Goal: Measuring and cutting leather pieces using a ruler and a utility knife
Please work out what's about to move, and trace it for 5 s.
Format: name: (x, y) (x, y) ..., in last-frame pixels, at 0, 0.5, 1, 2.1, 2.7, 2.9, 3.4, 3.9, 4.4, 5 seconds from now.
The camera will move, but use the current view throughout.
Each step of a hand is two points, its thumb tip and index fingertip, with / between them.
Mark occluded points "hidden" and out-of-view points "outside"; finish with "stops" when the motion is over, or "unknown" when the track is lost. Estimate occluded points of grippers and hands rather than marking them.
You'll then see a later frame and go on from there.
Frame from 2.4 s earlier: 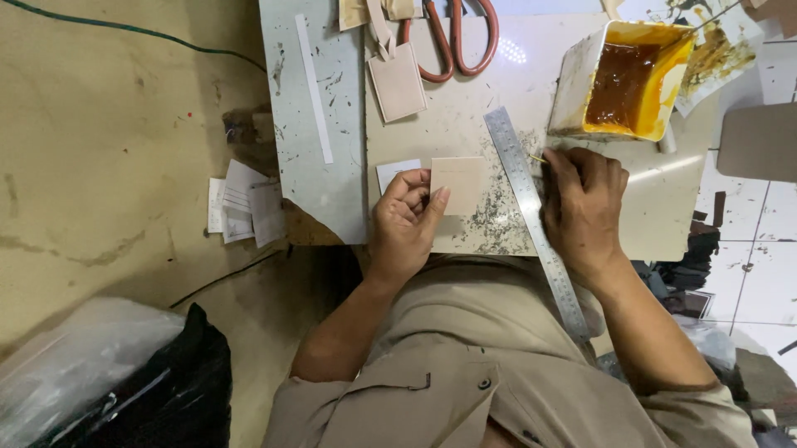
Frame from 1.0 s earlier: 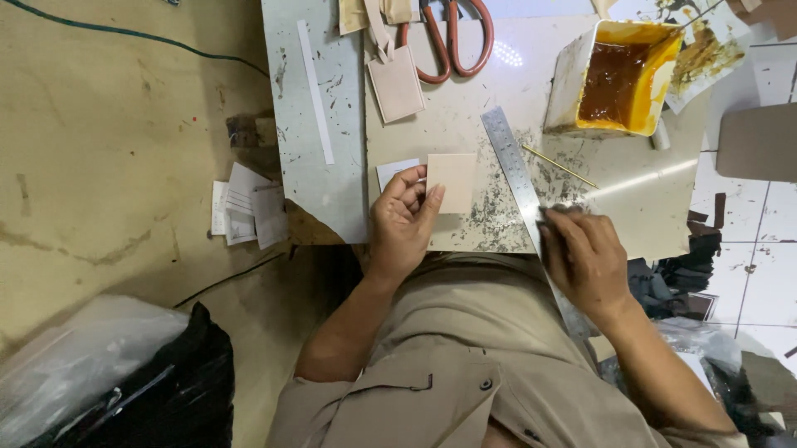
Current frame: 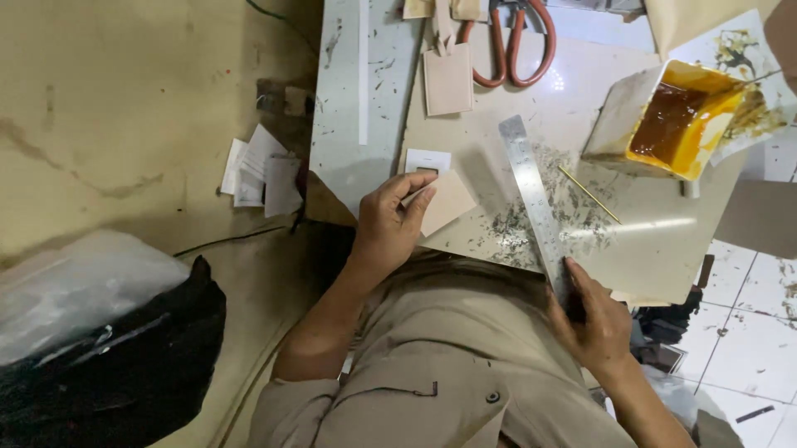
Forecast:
small beige leather piece: (446, 202) (501, 193) (485, 206) (499, 190) stops
steel ruler: (540, 224) (547, 220) (515, 222) (506, 228) (497, 211) (497, 212) (509, 221) (501, 223) stops
left hand: (431, 189)/(435, 178) (489, 180)/(497, 167) (501, 212)/(492, 178) (499, 195)/(492, 165) (498, 199)/(479, 153) (500, 198)/(479, 154) (512, 217)/(487, 165) (514, 223)/(492, 166) stops
right hand: (551, 292)/(567, 253) (553, 286)/(572, 253) (534, 283)/(545, 254) outside outside outside outside/(519, 22) (527, 302)/(540, 269) stops

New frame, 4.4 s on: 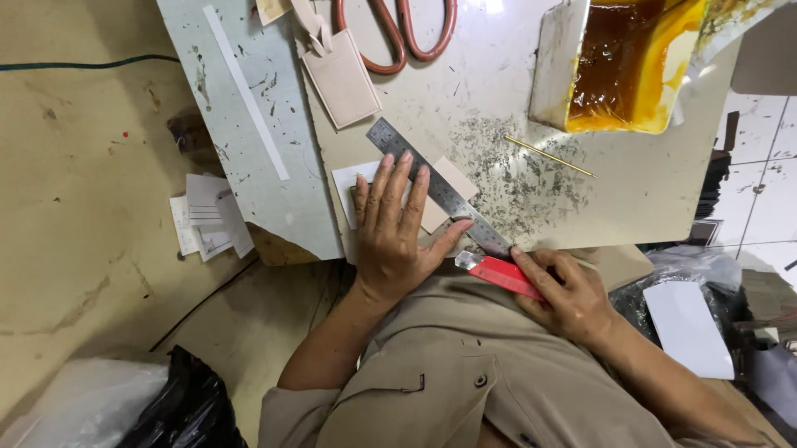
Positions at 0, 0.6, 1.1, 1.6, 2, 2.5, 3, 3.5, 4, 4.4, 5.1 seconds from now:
red utility knife: (504, 275) (500, 275) (502, 273) (521, 243) (525, 231) (492, 222) (485, 215) (482, 214) (478, 212) (483, 218) (493, 231)
right hand: (515, 288)/(514, 256) (513, 286)/(511, 256) (518, 285)/(513, 256) (534, 299)/(523, 230) (537, 277)/(540, 229) (512, 267)/(504, 231) (507, 256)/(495, 221) (506, 257)/(491, 222) (508, 263)/(491, 222) (513, 269)/(495, 228) (513, 277)/(505, 241)

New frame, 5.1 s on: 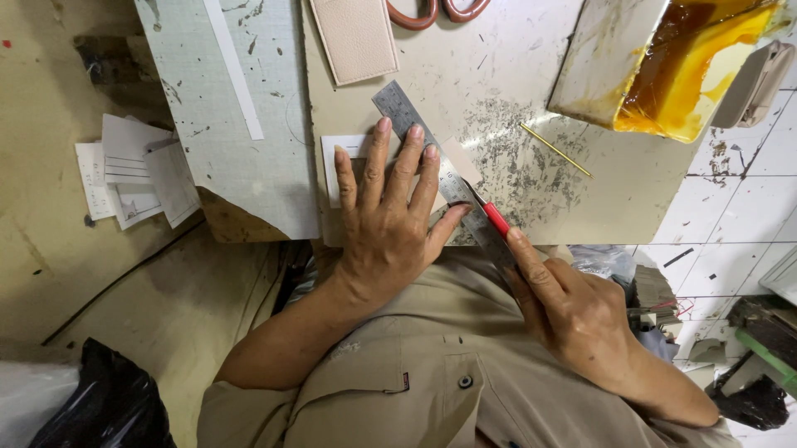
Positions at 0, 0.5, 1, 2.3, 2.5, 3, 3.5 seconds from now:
red utility knife: (499, 223) (501, 225) (503, 224) (483, 199) (488, 207) (500, 224) (500, 225)
right hand: (512, 272)/(516, 235) (514, 274)/(518, 238) (518, 280)/(529, 237) (504, 252)/(499, 212) (508, 260)/(506, 221) (520, 276)/(517, 235) (516, 275)/(516, 236)

